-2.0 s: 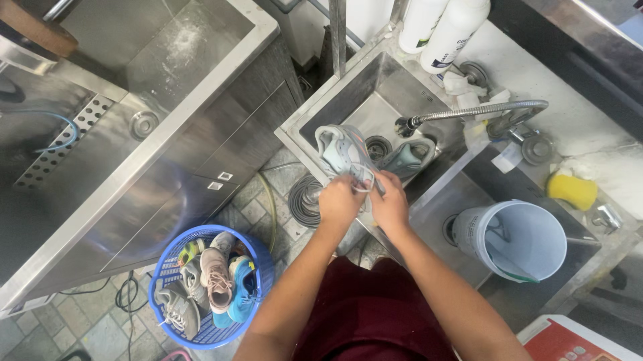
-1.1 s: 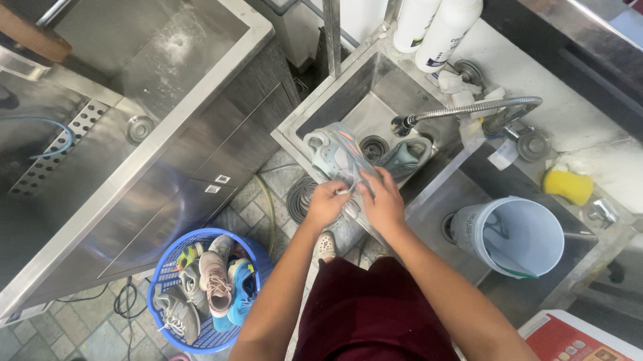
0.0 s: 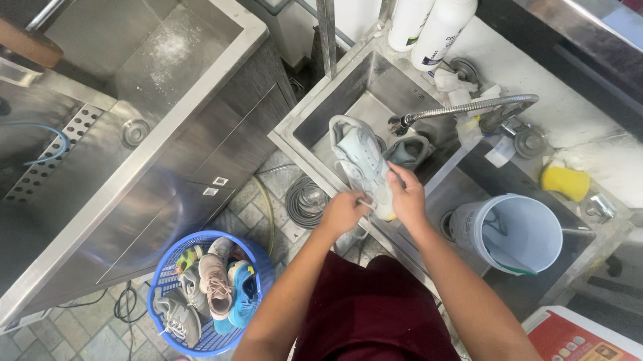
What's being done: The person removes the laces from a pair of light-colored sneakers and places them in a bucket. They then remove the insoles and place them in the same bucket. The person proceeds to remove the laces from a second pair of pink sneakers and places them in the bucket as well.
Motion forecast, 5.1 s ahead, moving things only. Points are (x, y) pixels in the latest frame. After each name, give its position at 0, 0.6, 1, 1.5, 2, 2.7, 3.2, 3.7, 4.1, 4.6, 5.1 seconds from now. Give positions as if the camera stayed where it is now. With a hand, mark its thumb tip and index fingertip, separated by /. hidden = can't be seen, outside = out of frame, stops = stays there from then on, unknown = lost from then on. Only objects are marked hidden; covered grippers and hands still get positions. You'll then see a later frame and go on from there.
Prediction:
light blue-gray sneaker: (363, 163) (360, 167) (373, 170) (367, 175) (369, 190) (381, 203) (386, 228) (386, 226) (387, 227) (387, 228) (386, 236)
gray shoelace: (361, 205) (361, 210) (358, 277) (482, 211) (536, 223) (497, 228) stops
left hand: (369, 208)/(368, 201) (368, 206)/(361, 202) (369, 267)/(368, 267) (502, 228)/(487, 221) (554, 232)/(545, 220) (370, 174)/(370, 174) (381, 206)/(385, 200) (373, 217)/(378, 208) (375, 215)/(381, 204) (376, 219)/(381, 213) (374, 220)/(382, 214)
right hand: (390, 175)/(389, 164) (388, 179)/(388, 168) (399, 175)/(398, 169) (402, 189)/(400, 179) (430, 217)/(421, 207) (416, 221)/(415, 207) (397, 206)/(395, 197) (402, 194)/(402, 196) (396, 200)/(395, 199) (400, 201)/(399, 199) (392, 223)/(394, 202)

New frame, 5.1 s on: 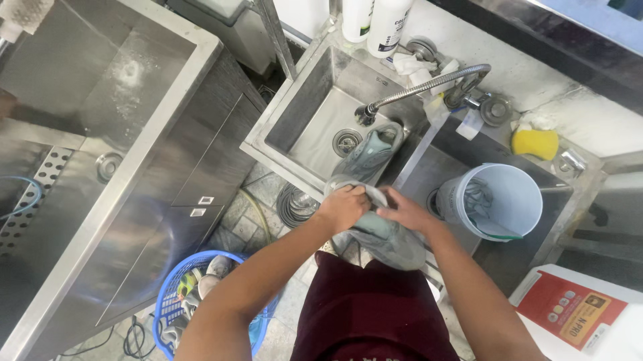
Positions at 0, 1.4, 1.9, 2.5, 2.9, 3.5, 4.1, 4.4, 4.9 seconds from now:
light blue-gray sneaker: (378, 227) (355, 199) (376, 197) (323, 120) stops
gray insole with green underside: hidden hidden (236, 188) (264, 155) (378, 191) (518, 216) hidden hidden hidden
left hand: (359, 211)/(366, 205) (333, 211)/(316, 206) (233, 203)/(214, 208) (275, 203)/(269, 185) (355, 227)/(358, 211) outside outside/(342, 354) (256, 309)/(253, 310) outside
right hand: (376, 212)/(377, 191) (370, 224)/(373, 184) (379, 207)/(386, 184) (337, 160)/(351, 148) (382, 208)/(380, 196) (535, 232)/(529, 228) (352, 199)/(349, 189) (280, 224)/(277, 219) (276, 278)/(272, 271)

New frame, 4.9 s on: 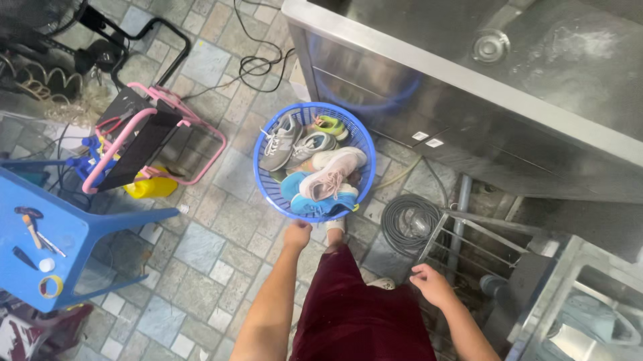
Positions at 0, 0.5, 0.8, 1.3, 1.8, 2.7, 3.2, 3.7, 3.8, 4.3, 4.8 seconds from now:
pink sneaker: (331, 175) (331, 175) (325, 200) (313, 200) (308, 210) (511, 238) (572, 273) (576, 252) (582, 252) (633, 295) (633, 295)
cream white sneaker: (344, 157) (344, 157) (344, 157) (374, 192) (387, 193) (539, 296) (508, 347) (483, 347) (480, 342) (495, 348) (498, 323)
left hand: (311, 222)/(308, 221) (315, 207)/(301, 200) (317, 210)/(288, 207) (292, 208)/(284, 197) (285, 219)/(276, 205) (538, 210)/(542, 199) outside outside outside outside outside
right hand: (410, 277)/(412, 268) (374, 223)/(375, 217) (356, 202)/(356, 199) (364, 188)/(362, 187) (378, 186)/(383, 178) (626, 327)/(642, 324) outside outside outside outside outside

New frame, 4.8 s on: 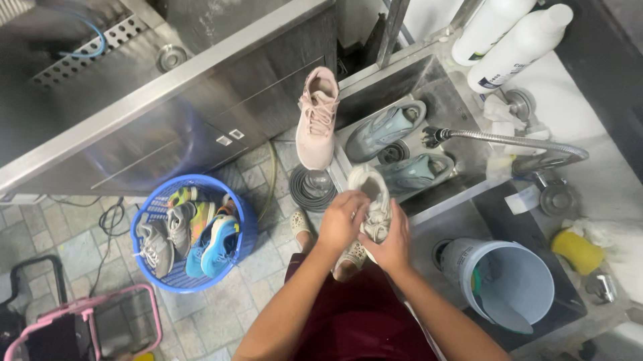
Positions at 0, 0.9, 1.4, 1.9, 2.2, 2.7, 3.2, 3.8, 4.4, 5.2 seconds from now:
cream white sneaker: (372, 204) (372, 207) (305, 229) (229, 245) (220, 241) (226, 236) (213, 236) (206, 244) (274, 209) (385, 189)
white shoelace: (376, 218) (373, 216) (306, 236) (225, 246) (216, 240) (223, 233) (209, 236) (200, 250) (269, 218) (392, 195)
left hand: (368, 210)/(368, 201) (359, 210)/(353, 191) (309, 272)/(286, 224) (229, 271)/(221, 252) (220, 259)/(216, 255) (222, 267)/(224, 263) (201, 260)/(215, 258) (207, 276)/(204, 260) (273, 236)/(251, 189) (391, 204)/(364, 179)
right hand: (361, 234)/(395, 201) (381, 227)/(395, 203) (298, 253)/(304, 221) (228, 258)/(238, 234) (221, 250)/(234, 233) (233, 246)/(241, 228) (221, 246)/(228, 238) (204, 223)/(207, 231) (287, 191)/(289, 175) (402, 201)/(406, 194)

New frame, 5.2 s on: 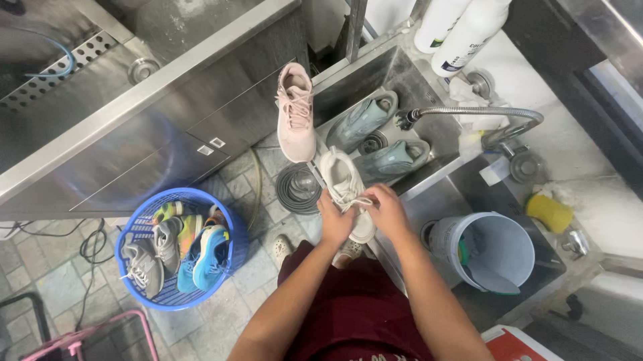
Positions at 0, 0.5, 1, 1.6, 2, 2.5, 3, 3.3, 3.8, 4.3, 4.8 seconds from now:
cream white sneaker: (348, 194) (346, 194) (358, 193) (354, 201) (355, 201) (355, 199) (361, 196) (361, 205) (366, 192) (365, 187) (361, 186)
white shoelace: (353, 199) (408, 177) (364, 200) (358, 204) (354, 205) (362, 204) (363, 198) (361, 203) (336, 178) (363, 184) (346, 186)
left hand: (354, 207)/(326, 186) (352, 208)/(325, 186) (370, 232)/(367, 221) (337, 193)/(350, 201) (334, 206)/(332, 193) (360, 199)/(355, 194) (346, 181)/(342, 188) (326, 193)/(333, 190) (288, 166)/(262, 142) (355, 194)/(353, 178) (345, 195)/(350, 179)
right hand: (363, 203)/(365, 196) (485, 165)/(486, 162) (380, 199)/(378, 183) (368, 203)/(361, 187) (363, 205)/(361, 195) (364, 190)/(365, 183) (376, 187)/(376, 183) (375, 191)/(376, 187) (380, 187)/(377, 183) (374, 194)/(373, 193) (353, 195)/(352, 194)

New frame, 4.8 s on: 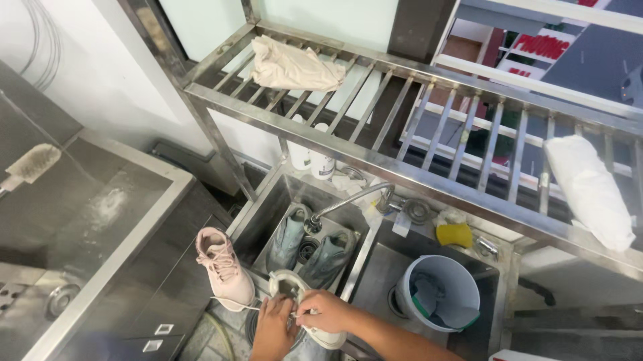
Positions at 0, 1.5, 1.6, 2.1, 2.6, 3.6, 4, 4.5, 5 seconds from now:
white shoelace: (292, 315) (309, 319) (308, 318) (275, 316) (301, 311) (314, 344) (336, 280) (321, 315) (317, 322)
left hand: (298, 323)/(294, 306) (308, 319)/(308, 317) (308, 318)/(307, 306) (322, 322)/(318, 317) (321, 331)/(319, 329) outside (285, 308)/(286, 294) (308, 327)/(301, 321) (307, 322)/(301, 321)
right hand: (298, 320)/(299, 320) (308, 332)/(304, 287) (313, 335)/(305, 288) (310, 318)/(313, 279) (307, 320)/(311, 280) (301, 329)/(312, 278) (312, 303)/(308, 284) (318, 313)/(320, 306) (310, 306)/(317, 283)

